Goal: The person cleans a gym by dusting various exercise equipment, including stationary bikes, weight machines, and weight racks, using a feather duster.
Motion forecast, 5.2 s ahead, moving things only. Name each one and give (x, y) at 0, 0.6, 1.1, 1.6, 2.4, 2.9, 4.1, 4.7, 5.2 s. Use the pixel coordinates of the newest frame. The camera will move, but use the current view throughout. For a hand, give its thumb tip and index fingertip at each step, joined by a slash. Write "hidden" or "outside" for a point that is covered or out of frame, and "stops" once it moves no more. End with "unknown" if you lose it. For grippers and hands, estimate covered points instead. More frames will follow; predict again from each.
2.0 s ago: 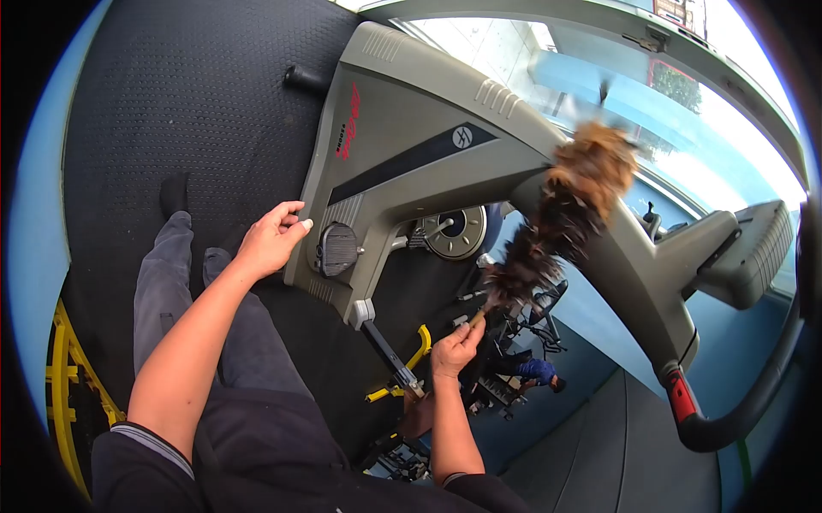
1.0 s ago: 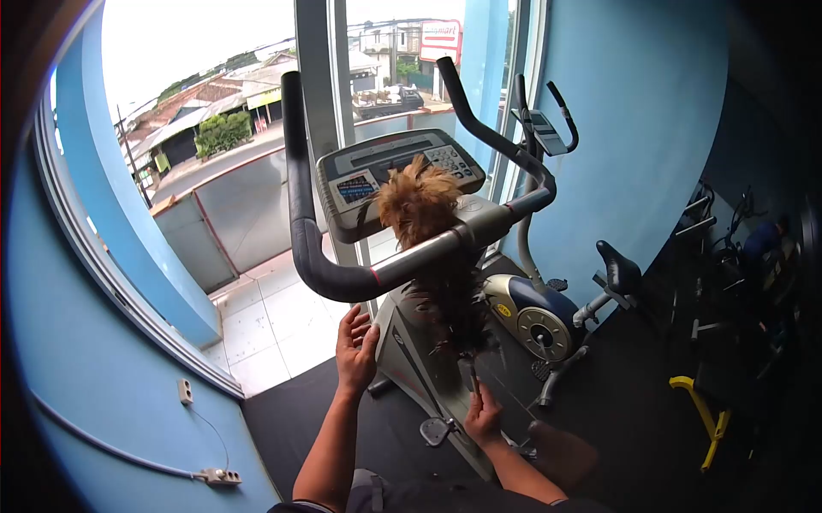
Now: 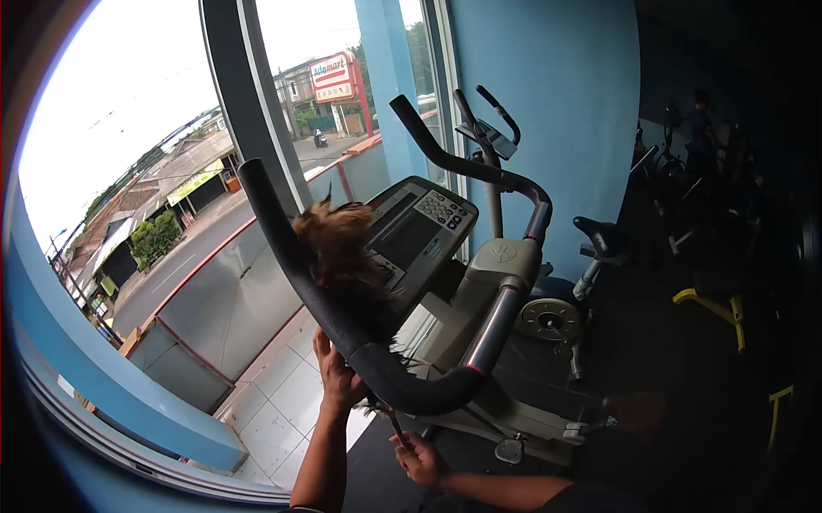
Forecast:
brown feather duster: (355, 298) (416, 296) (599, 343) (391, 212) (501, 218) (519, 305) hidden hidden hidden
left hand: (377, 356)/(358, 327) (362, 330)/(345, 301) (328, 342)/(322, 334) (389, 284)/(387, 250) (404, 310)/(391, 265) (405, 313)/(396, 264) unknown
right hand: (398, 447)/(393, 450) (491, 411)/(490, 403) (632, 434)/(630, 436) (518, 225)/(514, 220) (584, 188)/(591, 192) (689, 284)/(688, 267) unknown

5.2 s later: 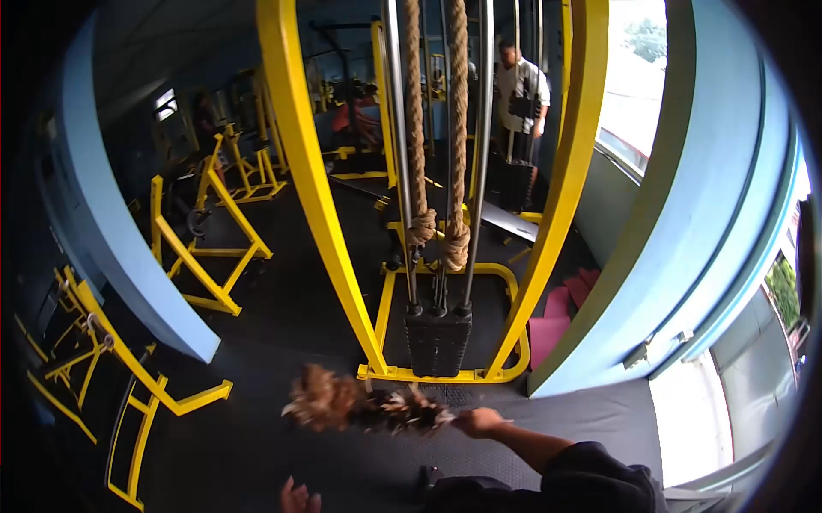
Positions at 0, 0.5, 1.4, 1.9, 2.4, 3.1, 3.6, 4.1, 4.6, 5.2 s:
brown feather duster: (372, 408) (501, 358) hidden hidden (559, 67) (590, 215) (538, 314) (512, 353) (491, 395) (415, 410)
left hand: (317, 496)/(293, 479) (327, 420)/(315, 400) unknown
right hand: (453, 424)/(458, 421) (536, 386)/(537, 390) unknown

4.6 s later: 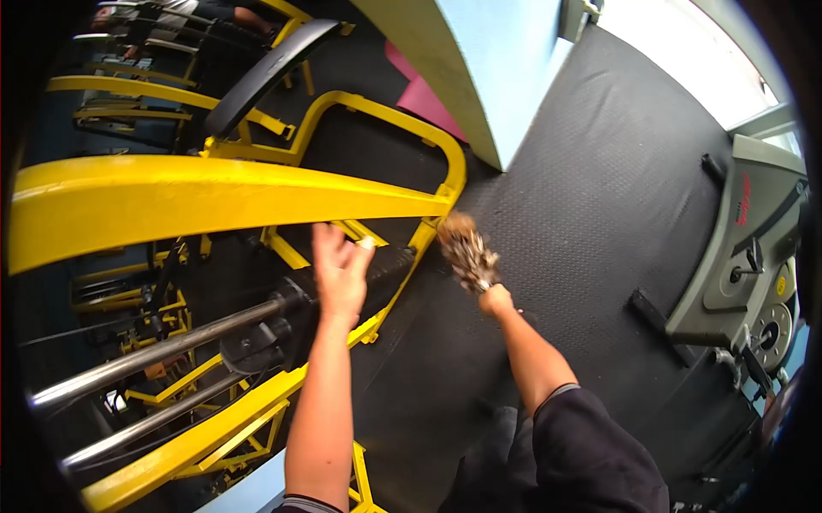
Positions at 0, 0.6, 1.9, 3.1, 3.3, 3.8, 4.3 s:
brown feather duster: (469, 254) (423, 401) hidden (274, 500) (240, 478) (328, 406) (384, 362)
left hand: (369, 243)/(319, 218) (386, 448)/(369, 428) outside (216, 476)/(206, 453) (208, 484)/(191, 456) (293, 449)/(272, 420) (341, 404)/(326, 383)
right hand: (480, 296)/(485, 294) (483, 422)/(489, 413) unknown

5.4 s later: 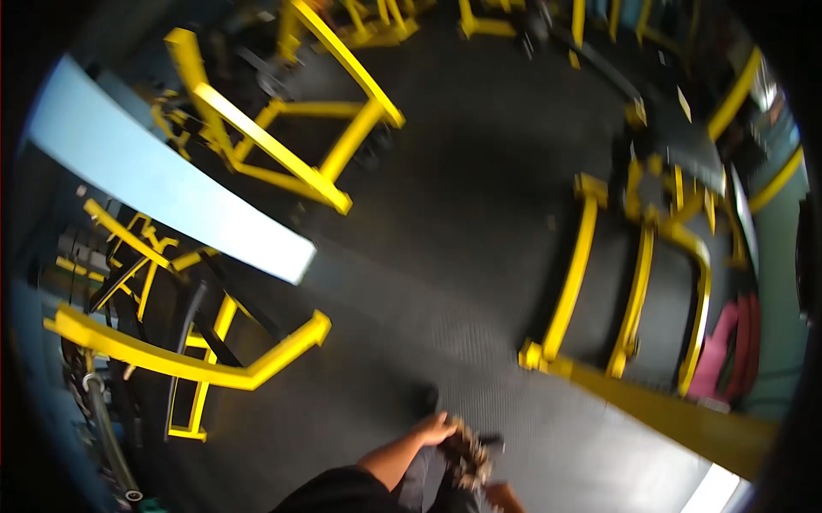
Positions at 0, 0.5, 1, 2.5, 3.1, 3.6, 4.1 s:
brown feather duster: (467, 455) (378, 224) (442, 189) (305, 65) (309, 77) (288, 66) (232, 74)
left hand: (459, 427)/(451, 420) (343, 332)/(347, 341) (332, 271)/(336, 280) (284, 78)/(283, 87) (288, 69)/(283, 81) (300, 62)/(299, 73) (246, 67)/(237, 79)
right hand: (484, 488)/(483, 493) (441, 330)/(436, 320) (474, 252)/(476, 259) (335, 63)/(340, 65) (347, 60)/(353, 61) (334, 41)/(338, 43) (282, 60)/(285, 64)

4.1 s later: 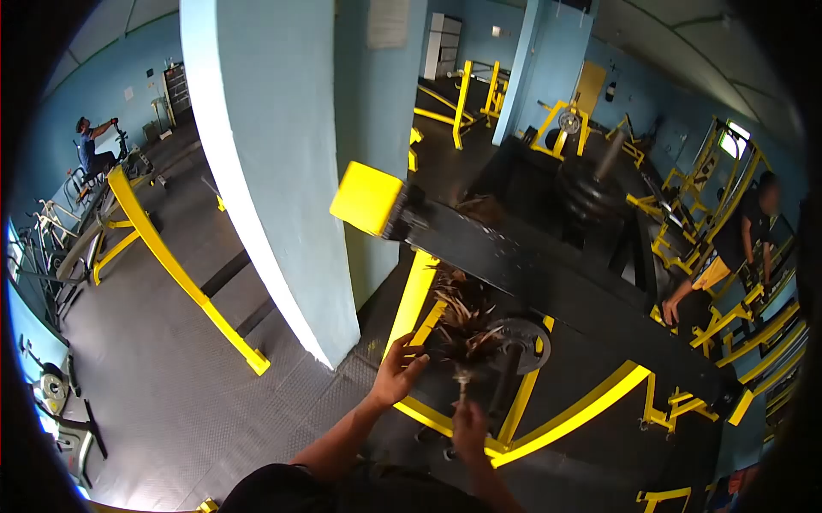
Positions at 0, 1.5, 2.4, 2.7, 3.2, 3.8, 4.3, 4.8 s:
brown feather duster: (467, 301) (469, 320) (389, 345) (424, 308) (419, 342) (404, 352) (373, 388) (389, 285)
left hand: (424, 362)/(413, 339) (392, 336)/(396, 321) (368, 313)/(371, 299) (367, 311)/(372, 295) (354, 324)/(355, 312) (371, 385)/(367, 383) (369, 409)/(366, 410) (316, 355)/(318, 351)
right hand: (460, 412)/(455, 414) (425, 390)/(424, 392) (407, 443)/(409, 442) (435, 403)/(440, 400) (462, 414)/(464, 406) (432, 427)/(435, 420) (407, 417)/(412, 417) (372, 387)/(372, 393)

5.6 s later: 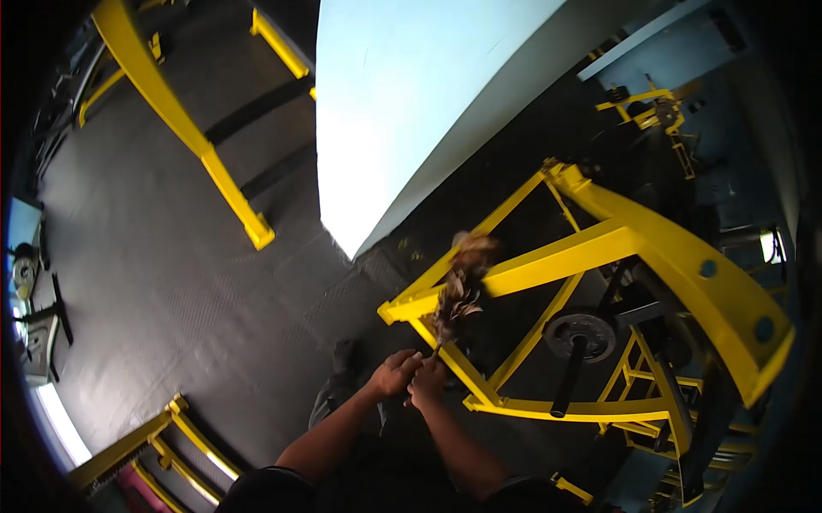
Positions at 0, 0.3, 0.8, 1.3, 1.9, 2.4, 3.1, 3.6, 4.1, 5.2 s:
brown feather duster: (461, 292) (416, 301) (411, 358) (450, 365) (489, 422) (456, 387) (539, 436) (574, 457) (635, 456) (578, 424)
left hand: (415, 360)/(419, 355) (394, 369)/(393, 367) (425, 387)/(425, 379) (451, 423)/(441, 405) (520, 444)/(528, 423) (532, 444)/(544, 430) (558, 451)/(569, 434) (596, 448)/(602, 428) (621, 432)/(624, 410) (575, 415)/(574, 402)
right hand: (421, 360)/(414, 365) (395, 355)/(391, 361) (423, 414)/(425, 419) (432, 405)/(433, 403) (455, 454)/(455, 448) (452, 376)/(450, 372) (506, 451)/(508, 443) (529, 495)/(530, 487) (580, 495)/(587, 489) (550, 468)/(549, 462)

